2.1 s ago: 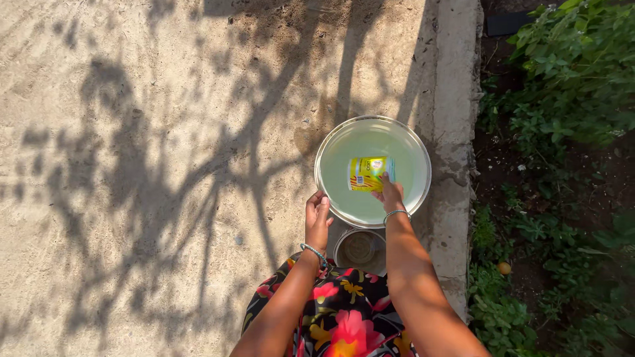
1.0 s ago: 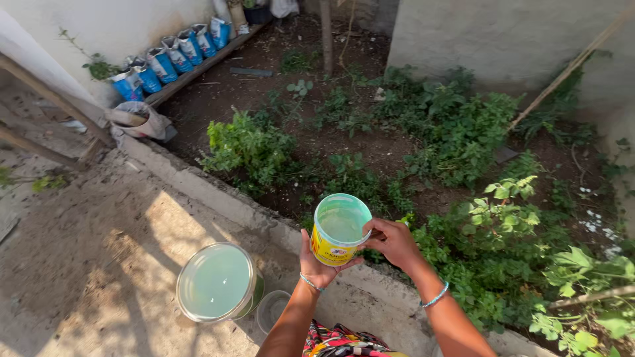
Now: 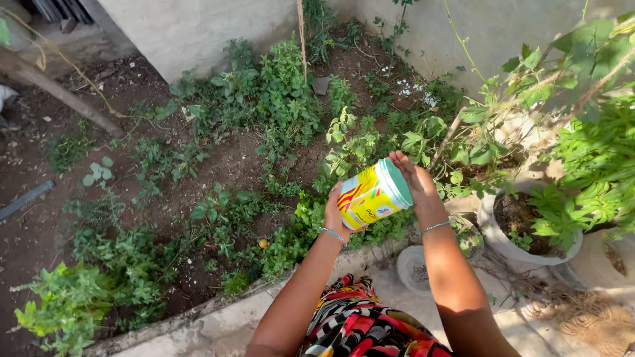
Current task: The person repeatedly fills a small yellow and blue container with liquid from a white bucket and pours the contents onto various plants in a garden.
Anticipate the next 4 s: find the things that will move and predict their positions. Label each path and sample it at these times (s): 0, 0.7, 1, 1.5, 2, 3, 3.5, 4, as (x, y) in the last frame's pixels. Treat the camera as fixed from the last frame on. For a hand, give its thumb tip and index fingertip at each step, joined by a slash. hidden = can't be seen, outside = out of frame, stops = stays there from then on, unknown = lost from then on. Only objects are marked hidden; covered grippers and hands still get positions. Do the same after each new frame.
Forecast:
small yellow container with blue-green rim: (373, 194) (362, 121) (373, 109) (406, 126) (439, 193) (488, 197) (472, 205) (472, 206)
left hand: (336, 187)/(352, 187) (332, 105)/(352, 112) (344, 93)/(363, 99) (372, 111)/(398, 117) (412, 164)/(434, 179) (464, 175)/(476, 180) (452, 184)/(458, 186) (454, 185)/(458, 187)
right hand: (405, 159)/(398, 156) (389, 104)/(390, 90) (403, 86)/(400, 75) (453, 92)/(442, 84) (501, 178)/(495, 165) (531, 187)/(526, 177) (504, 200)/(502, 191) (501, 204)/(500, 195)

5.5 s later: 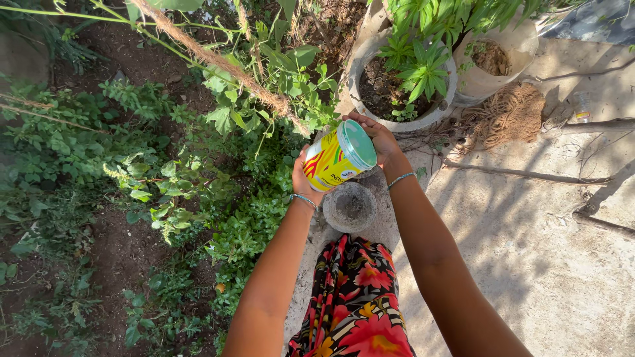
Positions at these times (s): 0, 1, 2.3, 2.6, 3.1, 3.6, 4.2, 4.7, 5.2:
small yellow container with blue-green rim: (339, 156) (340, 160) (349, 159) (348, 160) (343, 161) (344, 157) (410, 110) (434, 74) (430, 22)
left hand: (302, 152)/(310, 143) (305, 155)/(312, 144) (314, 147)/(321, 139) (315, 147)/(320, 139) (311, 147)/(315, 138) (306, 147)/(321, 138) (366, 115)/(392, 100) (387, 81)/(405, 66) (391, 17)/(386, 13)
right hand: (362, 123)/(350, 115) (365, 132)/(357, 120) (375, 142)/(368, 127) (376, 140)/(367, 129) (374, 144)/(365, 131) (374, 132)/(364, 121) (462, 54)/(442, 48) (485, 16)/(462, 11) outside

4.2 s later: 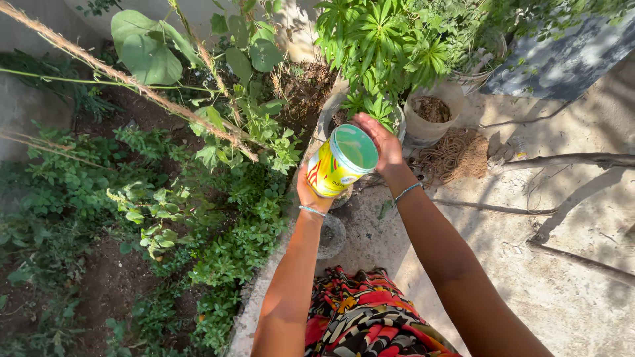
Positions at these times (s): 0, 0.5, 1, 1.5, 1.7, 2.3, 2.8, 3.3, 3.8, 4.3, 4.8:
small yellow container with blue-green rim: (340, 161) (357, 133) (357, 96) (357, 85) (356, 83) (352, 78) (324, 82) (307, 96) (311, 92) (339, 72) (371, 67)
left hand: (304, 164)/(326, 153) (321, 138)/(336, 128) (325, 93)/(325, 89) (325, 80)/(324, 78) (324, 76)/(321, 76) (319, 74)/(315, 72) (288, 82)/(296, 83) (272, 99)/(273, 99) (275, 93)/(274, 94) (303, 69)/(298, 69) (336, 60)/(331, 57)
right hand: (373, 120)/(361, 115) (388, 94)/(373, 90) (386, 66)/(373, 64) (383, 59)/(371, 55) (382, 61)/(371, 55) (375, 56)/(368, 47) (345, 56)/(336, 49) (326, 72)/(315, 67) (332, 68)/(322, 63) (363, 49)/(354, 46) (395, 48)/(389, 37)

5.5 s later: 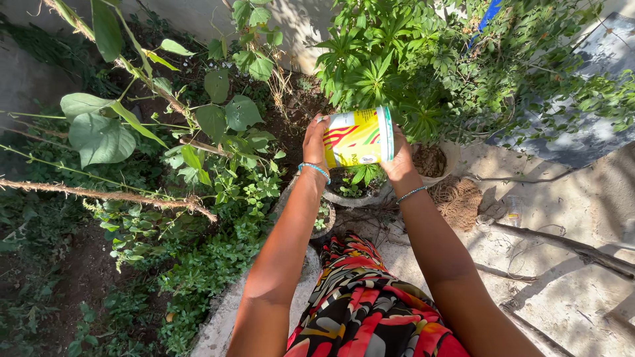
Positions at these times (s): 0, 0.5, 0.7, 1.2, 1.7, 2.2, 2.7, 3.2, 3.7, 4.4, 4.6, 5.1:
small yellow container with blue-green rim: (357, 137) (344, 133) (350, 132) (351, 130) (349, 126) (337, 125) (342, 122) (330, 124) (347, 122) (330, 112) (313, 121) (295, 175)
left hand: (326, 121)/(321, 114) (308, 118)/(306, 114) (315, 117)/(313, 112) (316, 116)/(313, 111) (313, 113)/(307, 110) (297, 118)/(300, 118) (304, 115)/(298, 113) (287, 124)/(300, 121) (321, 109)/(304, 101) (315, 104)/(285, 92) (298, 114)/(267, 106) (276, 174)/(250, 170)
right hand: (387, 124)/(381, 120) (378, 116)/(372, 108) (381, 114)/(376, 109) (385, 111)/(378, 103) (379, 107)/(369, 102) (369, 101)/(362, 93) (369, 103)/(361, 99) (360, 95)/(348, 89) (371, 106)/(358, 104) (353, 114)/(346, 113) (345, 126)/(342, 124) (332, 146)/(331, 142)

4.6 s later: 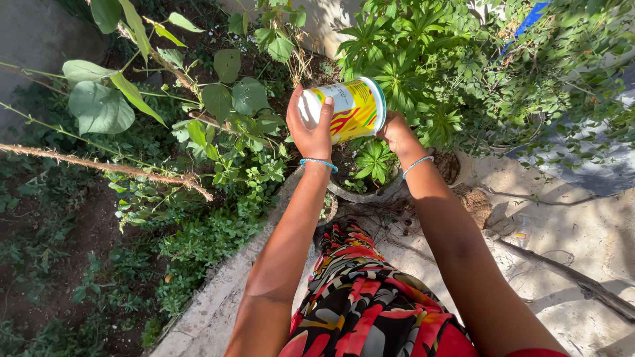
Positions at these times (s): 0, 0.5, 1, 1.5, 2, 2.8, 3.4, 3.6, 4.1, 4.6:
small yellow container with blue-green rim: (343, 110) (316, 164) (235, 272) outside outside outside outside outside outside outside
left hand: (329, 101)/(298, 88) (298, 160)/(272, 152) (209, 297)/(197, 296) outside outside outside outside outside outside outside
right hand: (373, 116)/(370, 113) (357, 136)/(356, 132) (261, 242)/(249, 230) outside outside outside outside outside outside outside

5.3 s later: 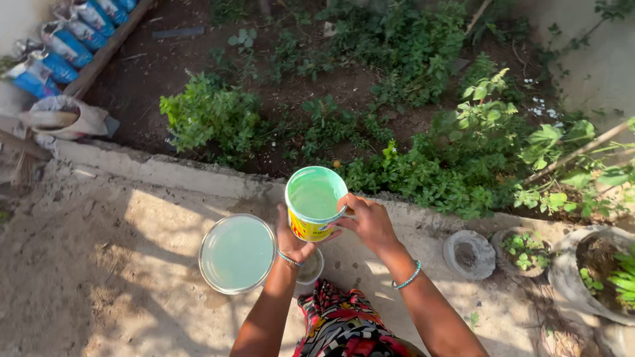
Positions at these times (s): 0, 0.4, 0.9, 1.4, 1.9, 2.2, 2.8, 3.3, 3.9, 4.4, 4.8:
small yellow container with blue-green rim: (315, 204) (459, 276) outside outside outside outside outside outside outside outside outside
left hand: (277, 205)/(316, 197) (416, 245)/(457, 261) outside outside outside outside outside outside outside outside outside
right hand: (331, 222)/(341, 205) (473, 315)/(499, 309) outside outside outside outside outside outside outside outside outside

